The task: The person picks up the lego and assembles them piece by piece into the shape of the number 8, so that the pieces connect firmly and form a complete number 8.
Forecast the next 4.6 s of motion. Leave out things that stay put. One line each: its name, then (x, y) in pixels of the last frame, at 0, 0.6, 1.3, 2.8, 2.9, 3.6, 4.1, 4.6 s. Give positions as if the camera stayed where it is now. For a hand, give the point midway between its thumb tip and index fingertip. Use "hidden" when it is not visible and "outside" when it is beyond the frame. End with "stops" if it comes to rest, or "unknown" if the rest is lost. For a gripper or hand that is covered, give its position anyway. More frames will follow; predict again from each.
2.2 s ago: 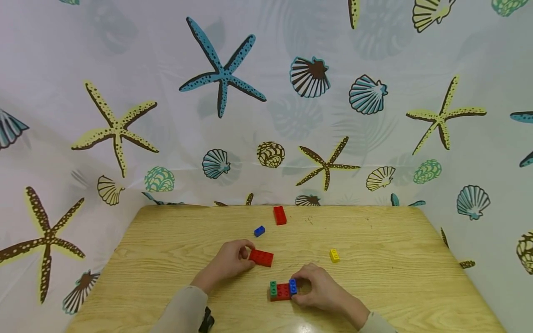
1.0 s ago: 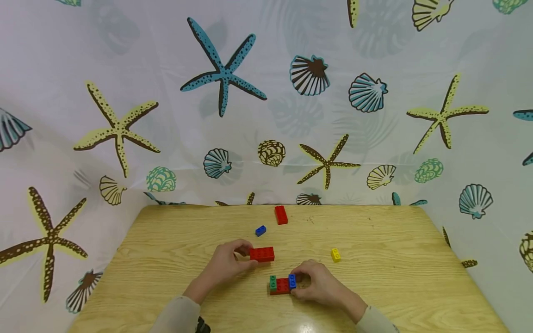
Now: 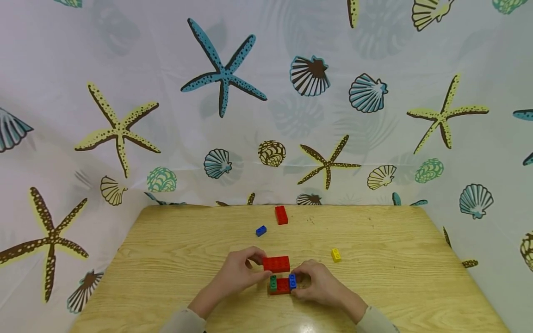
red lego brick: (276, 264) (282, 273) (283, 276) stops
left hand: (257, 256) (261, 263) (263, 267) stops

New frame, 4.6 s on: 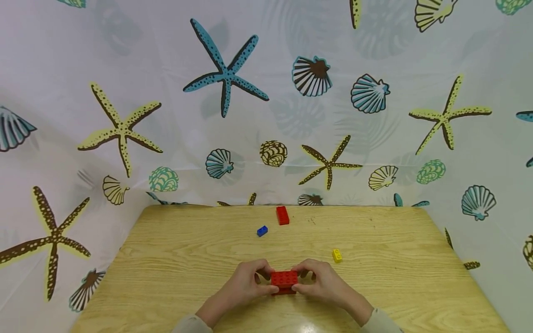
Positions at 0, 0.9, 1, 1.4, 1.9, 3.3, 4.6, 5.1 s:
right hand: (275, 267) (275, 267) (276, 267) (287, 259) (302, 249) (316, 246) (316, 248) (312, 249)

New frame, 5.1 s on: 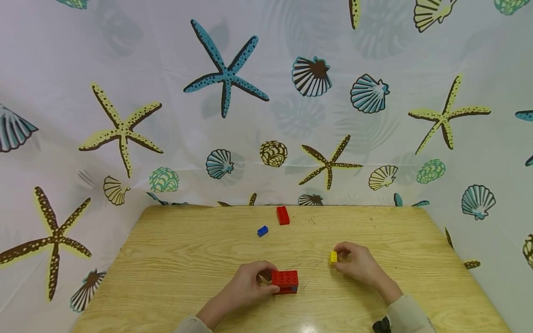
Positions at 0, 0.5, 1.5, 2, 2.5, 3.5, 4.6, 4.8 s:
small yellow lego brick: (333, 257) (326, 256) (312, 262) (305, 266) (299, 271) (296, 273) stops
right hand: (313, 248) (307, 247) (292, 254) (286, 258) (281, 262) stops

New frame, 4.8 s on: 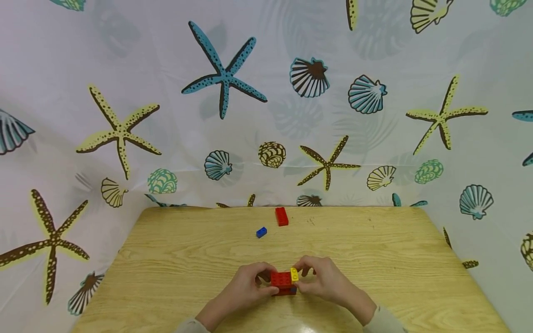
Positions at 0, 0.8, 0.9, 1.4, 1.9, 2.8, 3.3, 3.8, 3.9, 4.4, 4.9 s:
left hand: (265, 269) (264, 269) (264, 269) (265, 269) (254, 246) (245, 233) (245, 229) (246, 226) (247, 225) (251, 223) (252, 225)

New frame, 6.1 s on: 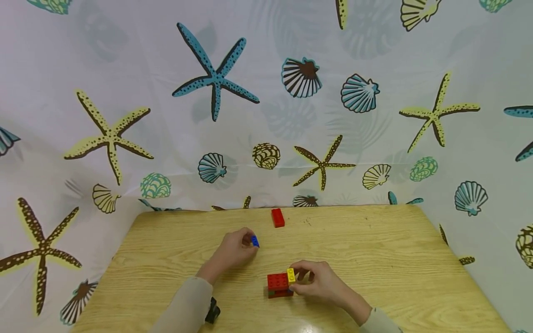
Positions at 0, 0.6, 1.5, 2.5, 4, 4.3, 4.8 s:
small blue lego brick: (255, 241) (256, 246) (261, 254) (268, 269) (271, 277) stops
left hand: (244, 235) (246, 238) (252, 248) (257, 260) (260, 268) stops

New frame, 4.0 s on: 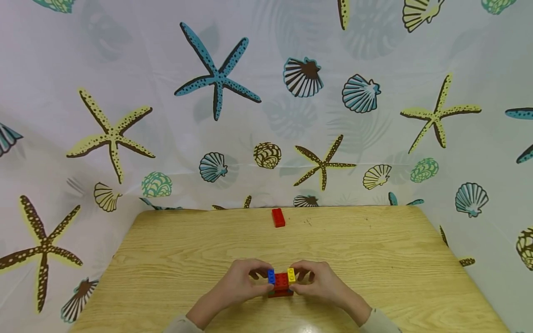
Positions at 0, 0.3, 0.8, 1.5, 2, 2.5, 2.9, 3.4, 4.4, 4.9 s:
right hand: (273, 266) (273, 266) (273, 267) (273, 267) (273, 267) (277, 245) (273, 229) (270, 220) (265, 217) (266, 217)

